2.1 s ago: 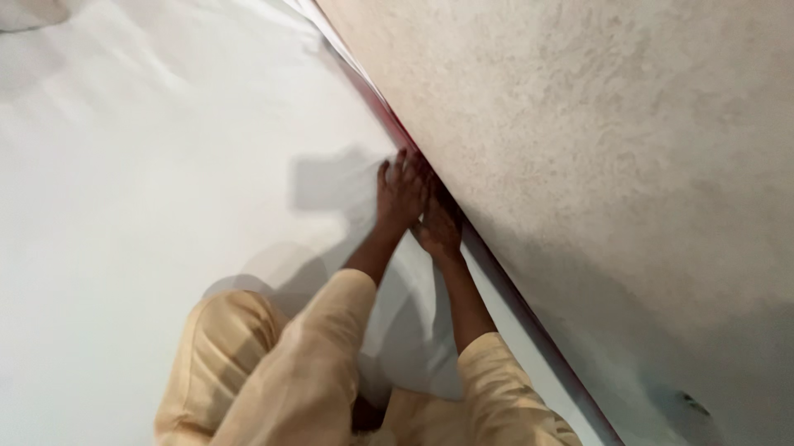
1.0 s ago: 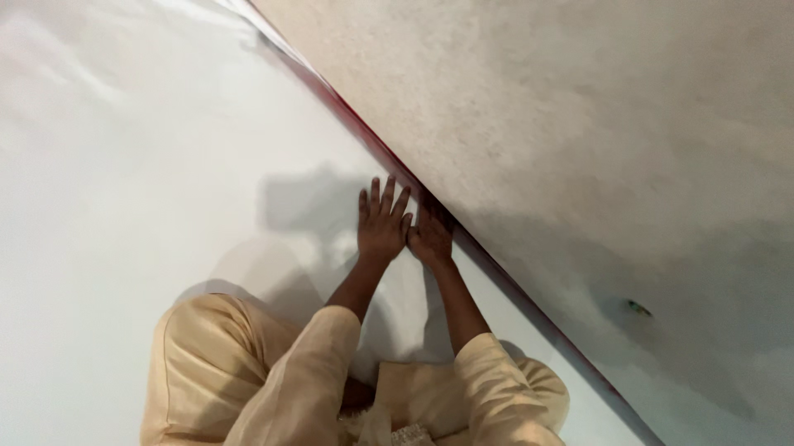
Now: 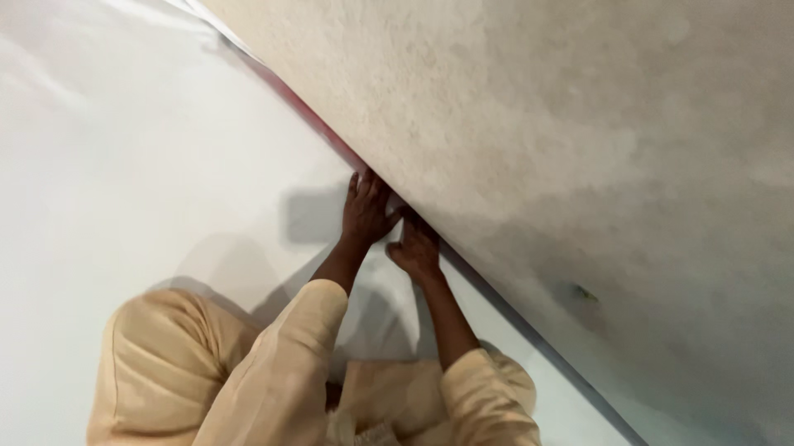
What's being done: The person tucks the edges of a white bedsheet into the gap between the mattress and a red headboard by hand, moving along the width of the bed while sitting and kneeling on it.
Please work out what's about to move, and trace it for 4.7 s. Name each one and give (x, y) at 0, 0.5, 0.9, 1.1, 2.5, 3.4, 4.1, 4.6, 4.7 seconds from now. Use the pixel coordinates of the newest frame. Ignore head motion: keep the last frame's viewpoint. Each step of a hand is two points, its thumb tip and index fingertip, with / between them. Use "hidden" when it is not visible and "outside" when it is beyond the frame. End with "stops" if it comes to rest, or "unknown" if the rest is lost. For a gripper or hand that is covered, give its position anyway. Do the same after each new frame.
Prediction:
white bedsheet: (192, 204) (178, 203) (185, 203) (180, 207) (201, 220) (202, 212) (234, 209) (249, 214) (250, 212)
left hand: (403, 206)/(388, 174) (408, 242)/(407, 203) (410, 231)/(400, 206) (412, 233)/(404, 203) (391, 202)/(395, 177) (407, 219)/(402, 180) (412, 199)/(396, 165) (436, 225)/(427, 195) (438, 226)/(431, 195)
right hand: (390, 244)/(405, 207) (396, 248)/(419, 206) (398, 247)/(420, 206) (395, 245)/(417, 200) (379, 232)/(402, 182) (403, 246)/(434, 208) (412, 248)/(436, 209) (431, 247)/(442, 217) (427, 250)/(436, 220)

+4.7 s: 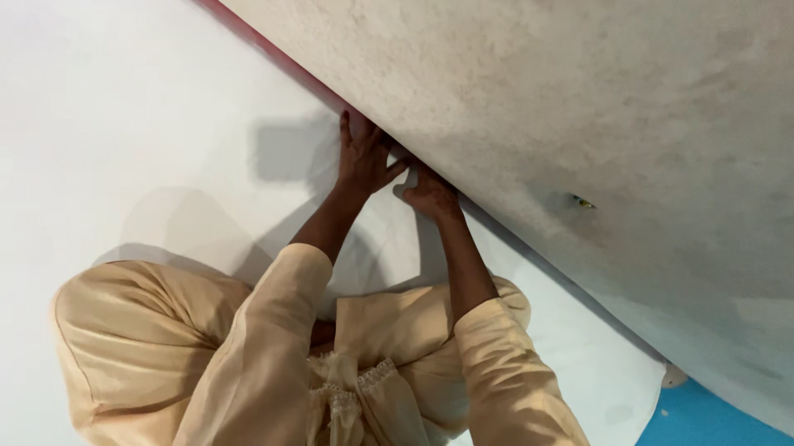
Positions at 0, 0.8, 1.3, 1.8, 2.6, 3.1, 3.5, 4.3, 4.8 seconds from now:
white bedsheet: (186, 167) (202, 169) (198, 168) (148, 182) (114, 201) (99, 182) (77, 153) (70, 151) (67, 135)
left hand: (410, 163)/(399, 127) (405, 172)/(397, 135) (408, 167)/(405, 131) (300, 197)/(303, 170) (247, 119)/(260, 108) (242, 117)/(256, 110) (241, 36)/(229, 3) (253, 27)/outside (256, 26)/outside
right hand: (400, 190)/(408, 157) (403, 181)/(413, 141) (403, 175)/(413, 139) (400, 191)/(420, 159) (268, 49)/(277, 16) (237, 42)/outside (266, 67)/(256, 22) (249, 66)/(257, 27) (253, 67)/(263, 32)

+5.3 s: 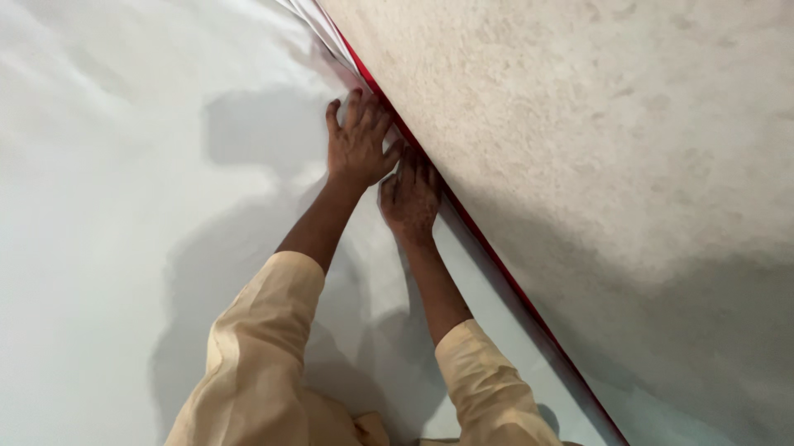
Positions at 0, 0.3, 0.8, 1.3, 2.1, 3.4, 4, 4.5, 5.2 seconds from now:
white bedsheet: (192, 204) (190, 205) (157, 216) (193, 204) (194, 231) (278, 236) (267, 223) (267, 218) (214, 196)
left hand: (400, 145)/(386, 111) (403, 136)/(393, 97) (400, 195)/(395, 155) (425, 163)/(421, 135) (443, 257)/(448, 219) (493, 274)/(501, 248) (464, 279)/(465, 269) (456, 236)/(457, 211) (447, 258)/(448, 226)
right hand: (393, 172)/(406, 142) (394, 167)/(410, 138) (402, 211)/(432, 183) (414, 189)/(427, 156) (462, 298)/(500, 261) (475, 285)/(492, 265) (470, 286)/(478, 258) (435, 276)/(468, 242) (424, 279)/(450, 240)

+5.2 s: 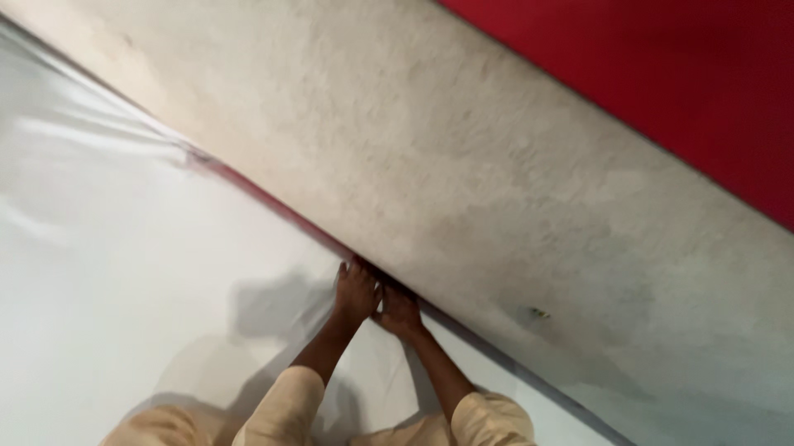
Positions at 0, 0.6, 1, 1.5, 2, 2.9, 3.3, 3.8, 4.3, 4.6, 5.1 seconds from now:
white bedsheet: (180, 285) (175, 285) (180, 277) (170, 275) (156, 274) (148, 289) (154, 302) (155, 301) (157, 303) (151, 303) (161, 300)
left hand: (382, 287)/(376, 262) (372, 288)/(365, 264) (350, 260)/(345, 243) (357, 253)/(342, 227) (342, 239)/(323, 204) (325, 216)/(312, 192) (319, 206)/(310, 183) (330, 236)/(319, 213) (333, 237)/(322, 214) (314, 209)/(294, 181) (292, 172)/(289, 169)
right hand: (369, 310)/(380, 272) (365, 310)/(376, 273) (361, 301)/(374, 263) (359, 294)/(374, 255) (344, 262)/(341, 229) (331, 251)/(323, 207) (308, 247)/(314, 197) (334, 261)/(358, 230) (342, 245)/(354, 218) (314, 233)/(315, 203) (293, 211)/(298, 175)

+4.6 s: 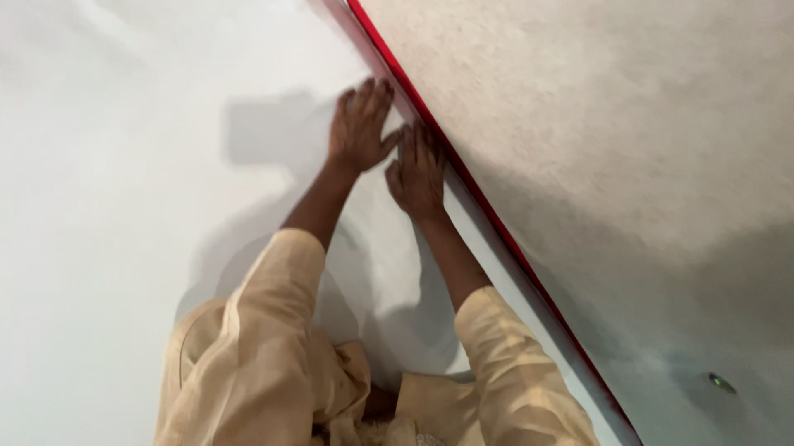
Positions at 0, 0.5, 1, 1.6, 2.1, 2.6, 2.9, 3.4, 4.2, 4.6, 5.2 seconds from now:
white bedsheet: (192, 186) (201, 183) (200, 189) (194, 186) (204, 182) (209, 178) (230, 176) (228, 181) (254, 185) (301, 207) (343, 230)
left hand: (400, 133)/(388, 89) (386, 76)/(382, 70) (384, 96)/(382, 78) (393, 126)/(390, 102) (393, 105)/(385, 76) (414, 170)/(417, 138) (430, 165)/(429, 138) (441, 205)/(440, 175) (466, 224)/(468, 199) (496, 265)/(499, 243) (507, 268)/(513, 248)
right hand: (394, 163)/(408, 127) (371, 125)/(391, 82) (374, 139)/(409, 112) (375, 151)/(399, 125) (387, 129)/(405, 104) (403, 188)/(436, 166) (426, 171)/(436, 152) (443, 221)/(469, 200) (464, 228)/(473, 213) (490, 270)/(487, 248) (478, 277)/(484, 253)

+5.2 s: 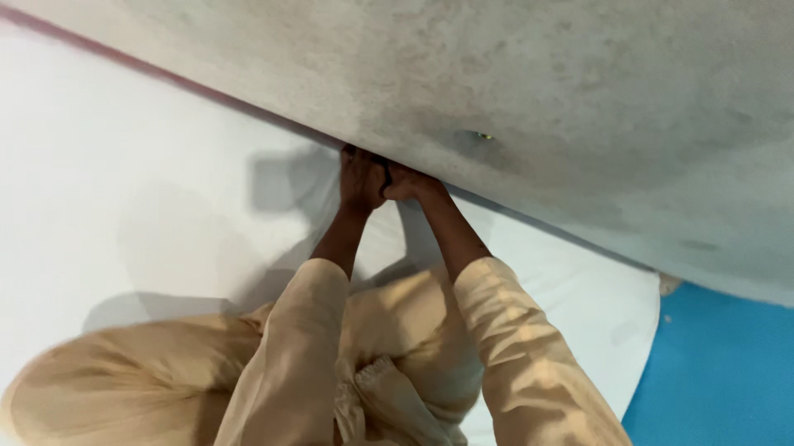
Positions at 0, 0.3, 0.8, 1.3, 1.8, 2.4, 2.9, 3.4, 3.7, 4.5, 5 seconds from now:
white bedsheet: (217, 217) (222, 223) (234, 226) (233, 255) (266, 246) (276, 246) (296, 256) (311, 243) (314, 244) (327, 243) (335, 259)
left hand: (392, 166)/(387, 144) (386, 156)/(380, 142) (368, 157)/(362, 151) (380, 173)/(368, 156) (401, 201)/(394, 171) (406, 185)/(394, 163) (464, 202)/(458, 186) (468, 213)/(465, 184) (492, 226)/(492, 192) (504, 235)/(507, 193) (528, 224)/(522, 189)
right hand: (387, 190)/(387, 165) (387, 175)/(390, 161) (370, 185)/(371, 160) (413, 185)/(414, 179) (416, 211)/(434, 179) (422, 189)/(429, 185) (498, 201)/(506, 191) (494, 201)/(509, 192) (529, 205)/(542, 200) (556, 209)/(583, 200) (557, 196)/(572, 185)

